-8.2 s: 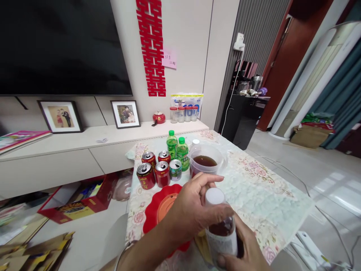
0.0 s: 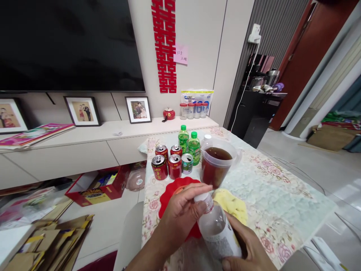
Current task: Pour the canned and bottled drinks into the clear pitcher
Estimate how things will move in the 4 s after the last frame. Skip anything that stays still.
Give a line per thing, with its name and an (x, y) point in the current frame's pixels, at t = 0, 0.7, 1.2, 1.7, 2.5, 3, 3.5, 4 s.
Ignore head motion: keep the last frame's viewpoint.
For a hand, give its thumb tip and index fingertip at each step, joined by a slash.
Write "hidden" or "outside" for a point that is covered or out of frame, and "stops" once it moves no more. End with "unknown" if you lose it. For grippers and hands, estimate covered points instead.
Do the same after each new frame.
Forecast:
clear plastic bottle with white label: (219, 233) (195, 246) (169, 253) (172, 230) (176, 198) (180, 194) (179, 198) (179, 198)
white bottle cap: (201, 196) (180, 220) hidden hidden (174, 185) (181, 182) stops
orange pitcher lid: (182, 192) (182, 192) (182, 192) (182, 203) (203, 186) (207, 178) (218, 147) (221, 140)
left hand: (209, 201)/(213, 188) (184, 230)/(187, 219) unknown
right hand: (224, 264)/(209, 207) (198, 258)/(189, 220) outside/(179, 219) (199, 216)/(194, 224) (227, 205)/(221, 213) (236, 200)/(229, 206) (243, 152)/(244, 156) (242, 137)/(240, 136)

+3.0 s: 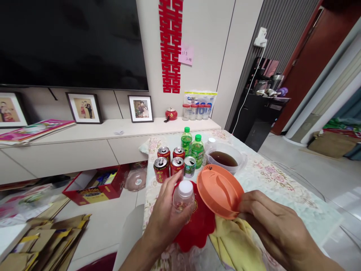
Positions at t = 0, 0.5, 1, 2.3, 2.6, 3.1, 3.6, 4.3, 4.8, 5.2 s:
orange pitcher lid: (221, 191) (230, 156) (229, 148) (225, 153) (224, 154) stops
left hand: (191, 199)/(181, 173) (211, 153)/(215, 136) (216, 144)/(215, 148) (194, 177)/(194, 172) (194, 181)/(196, 176) (195, 184)/(197, 181) stops
right hand: (246, 212)/(238, 219) (255, 162)/(254, 166) (251, 144)/(249, 143) (225, 150)/(223, 148) (226, 150)/(224, 149) (226, 154)/(224, 155) (226, 154)/(221, 154) (220, 153)/(217, 151) stops

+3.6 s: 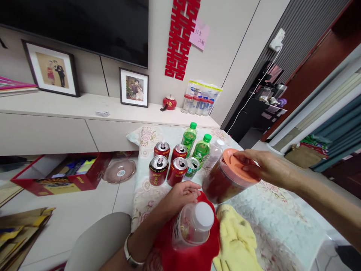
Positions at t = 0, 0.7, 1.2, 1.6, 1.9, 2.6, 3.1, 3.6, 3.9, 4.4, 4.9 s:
left hand: (204, 197)/(202, 189) (202, 199)/(202, 191) (202, 199)/(203, 191) (204, 199)/(203, 193) (203, 198)/(202, 192) (198, 188)/(199, 187) (179, 193)/(192, 182) (147, 232)/(149, 219) outside unknown
right hand: (243, 164)/(235, 162) (237, 162)/(230, 158) (237, 162)/(229, 158) (238, 164)/(229, 158) (238, 164)/(229, 157) (240, 165)/(230, 160) (254, 226)/(248, 212) (240, 254)/(238, 227) outside outside outside

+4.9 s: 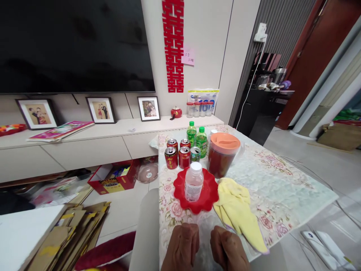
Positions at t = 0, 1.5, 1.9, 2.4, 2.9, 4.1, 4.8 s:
white bottle cap: (196, 167) (194, 168) (203, 164) (217, 157) (248, 186) stops
yellow cloth: (237, 209) (237, 209) (237, 209) (237, 209) (237, 209) (226, 208) (229, 203)
left hand: (186, 221)/(193, 257) (202, 180)/(197, 170) (201, 181)/(193, 170) (203, 182)/(193, 168) stops
right hand: (222, 228)/(221, 259) (190, 170)/(197, 171) (198, 174)/(196, 174) (212, 161)/(207, 154) (247, 187)/(247, 183) (232, 209)/(227, 195) (244, 199)/(237, 188)

